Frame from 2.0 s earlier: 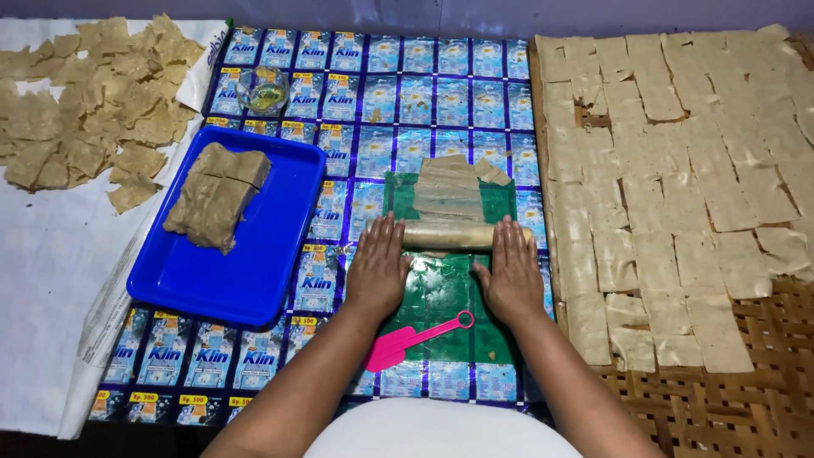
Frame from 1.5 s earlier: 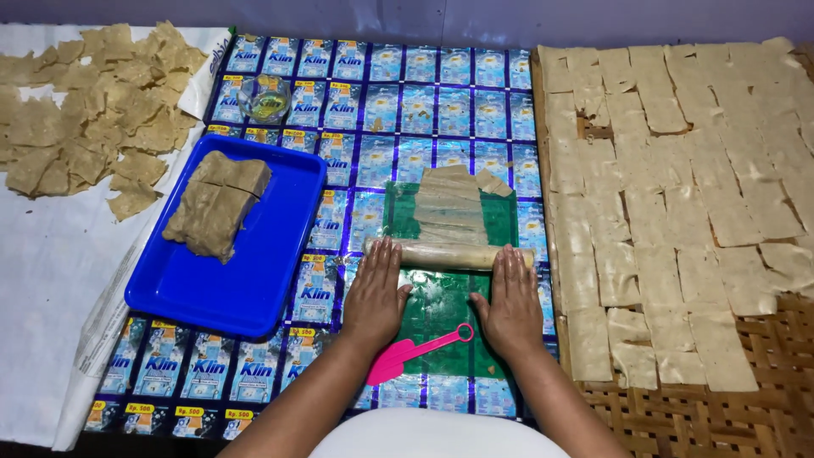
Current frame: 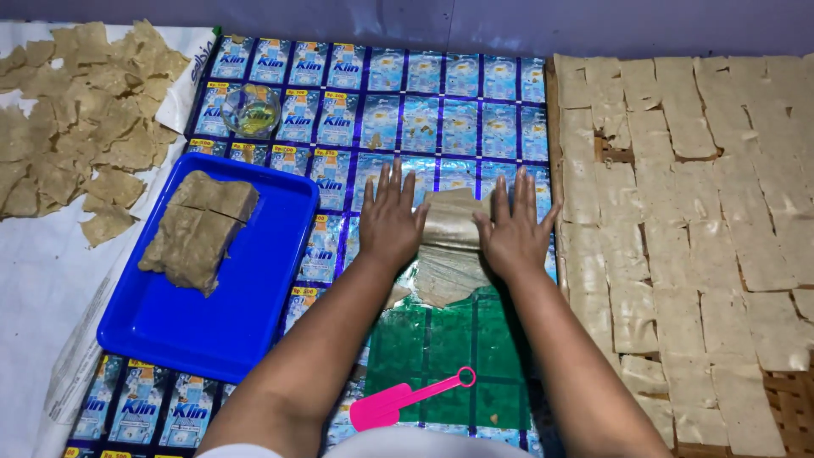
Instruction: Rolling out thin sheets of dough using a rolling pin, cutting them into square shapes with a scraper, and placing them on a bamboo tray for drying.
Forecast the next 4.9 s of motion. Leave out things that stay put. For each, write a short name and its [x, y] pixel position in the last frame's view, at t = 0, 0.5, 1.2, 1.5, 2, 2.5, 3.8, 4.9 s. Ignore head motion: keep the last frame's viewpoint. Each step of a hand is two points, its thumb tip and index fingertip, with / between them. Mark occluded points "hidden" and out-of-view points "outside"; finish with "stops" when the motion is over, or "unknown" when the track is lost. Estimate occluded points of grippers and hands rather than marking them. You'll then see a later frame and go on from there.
wooden rolling pin: [452, 229] [455, 262] [449, 278] [450, 250] [450, 273] [450, 238] [443, 263] [352, 227]
pink plastic scraper: [410, 397] [410, 397] [410, 397] [410, 397] [410, 397] [410, 397] [410, 397] [419, 413]
left hand: [425, 203]/[409, 171] [419, 270]/[403, 225] [409, 311]/[397, 265] [416, 248]/[402, 212] [414, 309]/[399, 260] [422, 231]/[406, 195] [406, 285]/[399, 254] [351, 291]/[324, 271]
right hand: [478, 212]/[504, 175] [470, 283]/[508, 239] [469, 323]/[501, 275] [471, 262]/[504, 222] [470, 322]/[503, 274] [473, 230]/[508, 196] [479, 290]/[496, 254] [428, 428]/[437, 414]

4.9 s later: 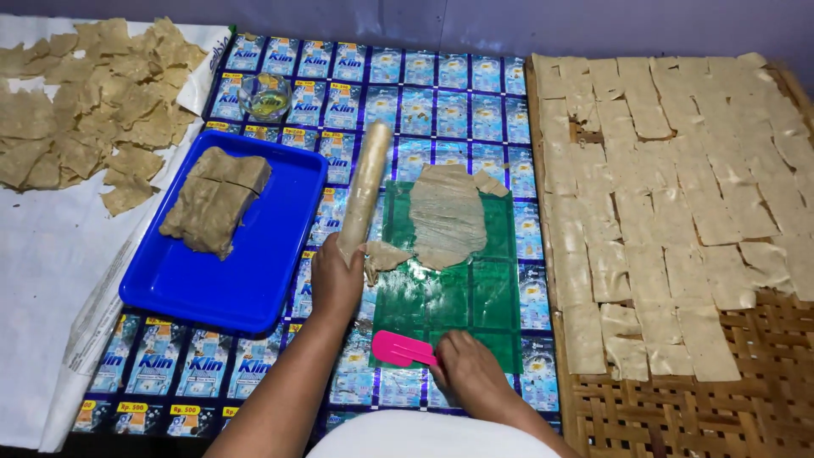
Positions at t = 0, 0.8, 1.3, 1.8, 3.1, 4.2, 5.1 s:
pink plastic scraper: [426, 355] [472, 285] [472, 253] [472, 213] [440, 263] [523, 197] [468, 181]
right hand: [434, 368]/[442, 354] [471, 299]/[480, 301] [471, 269]/[479, 273] [470, 225]/[478, 228] [438, 281]/[449, 283] [531, 201]/[528, 197] [466, 190]/[472, 186]

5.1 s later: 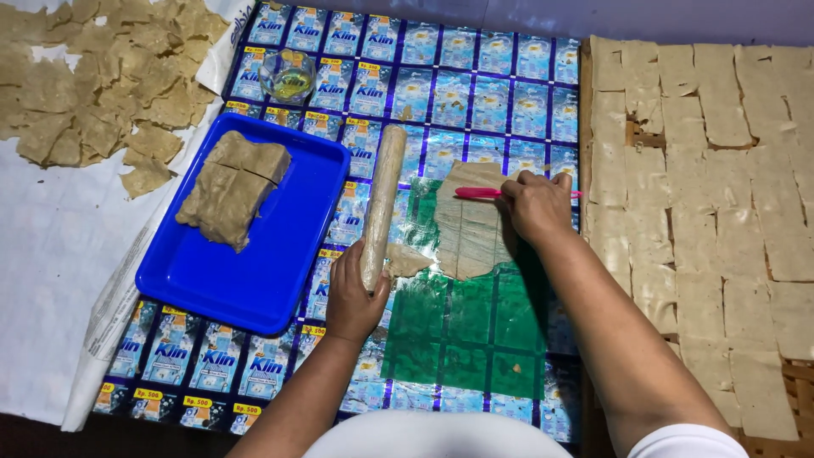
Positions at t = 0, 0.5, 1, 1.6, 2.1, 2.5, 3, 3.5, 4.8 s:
pink plastic scraper: [504, 193] [570, 266] [510, 264] [543, 314] [538, 230] [514, 177] [538, 216] [528, 237] [544, 303]
rolled dough sheet: [473, 220] [473, 220] [473, 220] [473, 220] [473, 220] [458, 203] stops
cut dough rectangle: hidden hidden hidden hidden hidden [481, 219] [481, 219] [481, 219] [446, 252]
cut dough rectangle: hidden hidden hidden hidden hidden [478, 251] [478, 251] [478, 251] [463, 268]
left hand: [384, 275]/[358, 239] [384, 277]/[359, 241] [382, 278]/[357, 243] [382, 278]/[356, 244] [382, 281]/[356, 246] [381, 281]/[356, 244] [380, 281]/[351, 247] [440, 269]/[437, 239] [422, 234]/[440, 241]
right hand: [500, 202]/[507, 198] [576, 272]/[573, 268] [509, 270]/[511, 267] [545, 328]/[536, 301] [537, 238]/[532, 220] [528, 179]/[522, 177] [537, 213]/[547, 226] [527, 235]/[531, 241] [538, 338]/[559, 309]

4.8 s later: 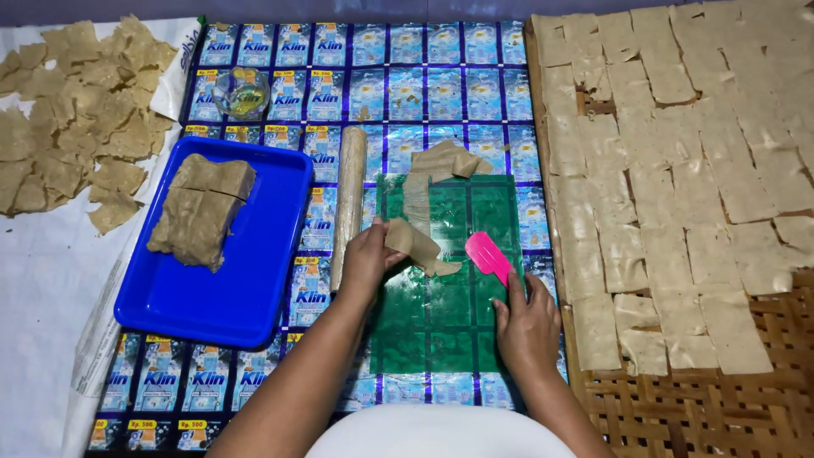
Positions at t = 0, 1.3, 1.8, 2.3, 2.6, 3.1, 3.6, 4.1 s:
pink plastic scraper: [502, 270] [522, 297] stops
cut dough rectangle: [403, 235] outside [804, 324] outside outside outside outside outside
cut dough rectangle: [421, 248] outside outside stops
left hand: [376, 221]/[397, 226] outside [811, 337]/[809, 323] [813, 335]/outside [810, 327]/[812, 317] [810, 351]/outside outside outside
right hand: [497, 302]/[512, 271] outside outside outside outside outside outside outside

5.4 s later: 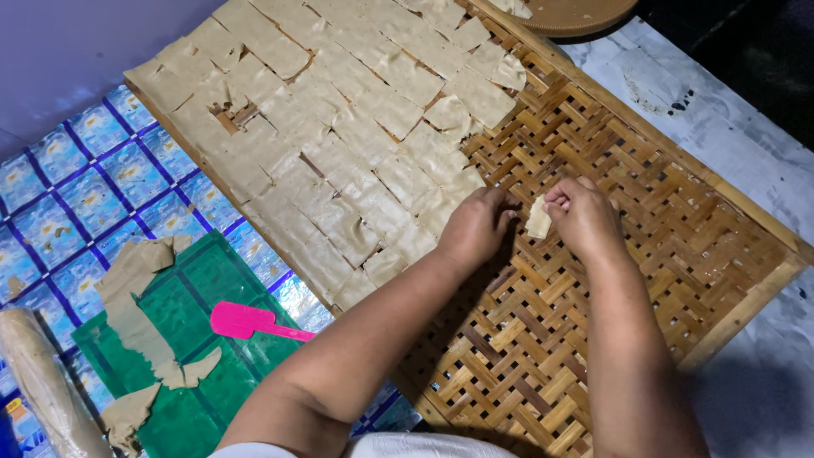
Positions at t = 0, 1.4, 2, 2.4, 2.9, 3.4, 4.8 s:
cut dough rectangle: [539, 219] [509, 221] [475, 212] [469, 215] [485, 212] [482, 206] hidden
left hand: [511, 215]/[510, 201] [496, 215]/[499, 197] [403, 271]/[403, 247] [432, 228]/[429, 205] [481, 212]/[479, 198] [473, 202]/[469, 199] [163, 396]/[145, 379]
right hand: [546, 209]/[551, 206] [516, 212]/[515, 210] [485, 199]/[492, 200] [483, 202]/[483, 197] [489, 202]/[493, 200] [488, 198]/[502, 191] [296, 315]/[287, 299]

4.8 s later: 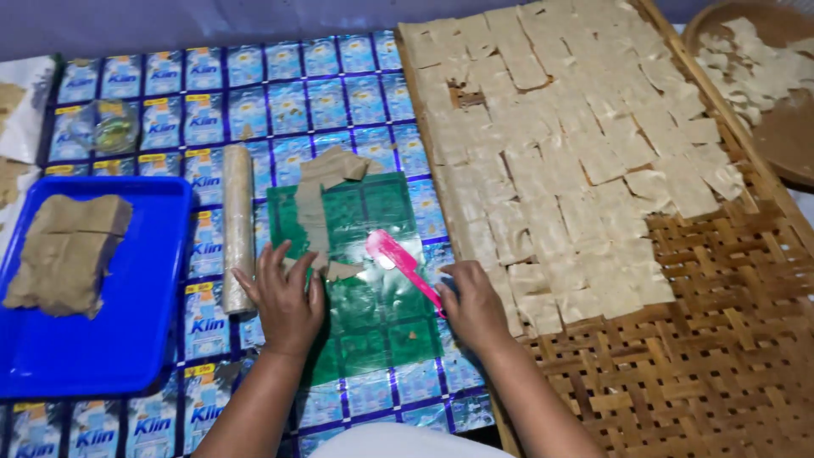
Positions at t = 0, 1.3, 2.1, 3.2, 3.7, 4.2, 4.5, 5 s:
wooden rolling pin: [238, 229] [238, 229] [238, 229] [219, 210] [325, 199] [346, 212] [341, 186] [339, 207]
pink plastic scraper: [407, 266] [369, 183] [368, 155] [330, 261] [311, 275] stops
rolled dough sheet: [317, 195] [310, 152] [314, 148] [262, 155] stops
left hand: [318, 280]/[318, 259] [322, 193]/[319, 179] [305, 160]/[305, 146] [239, 232]/[185, 196] [297, 211]/[302, 172] [307, 209]/[297, 181] [298, 159]/[283, 136] [293, 193]/[280, 165]
right hand: [444, 284]/[446, 267] [377, 185]/[380, 185] [378, 160]/[373, 152] [353, 277]/[330, 259] [333, 160]/[338, 143] [363, 196]/[370, 163] [352, 151]/[366, 129] [351, 187]/[371, 154]

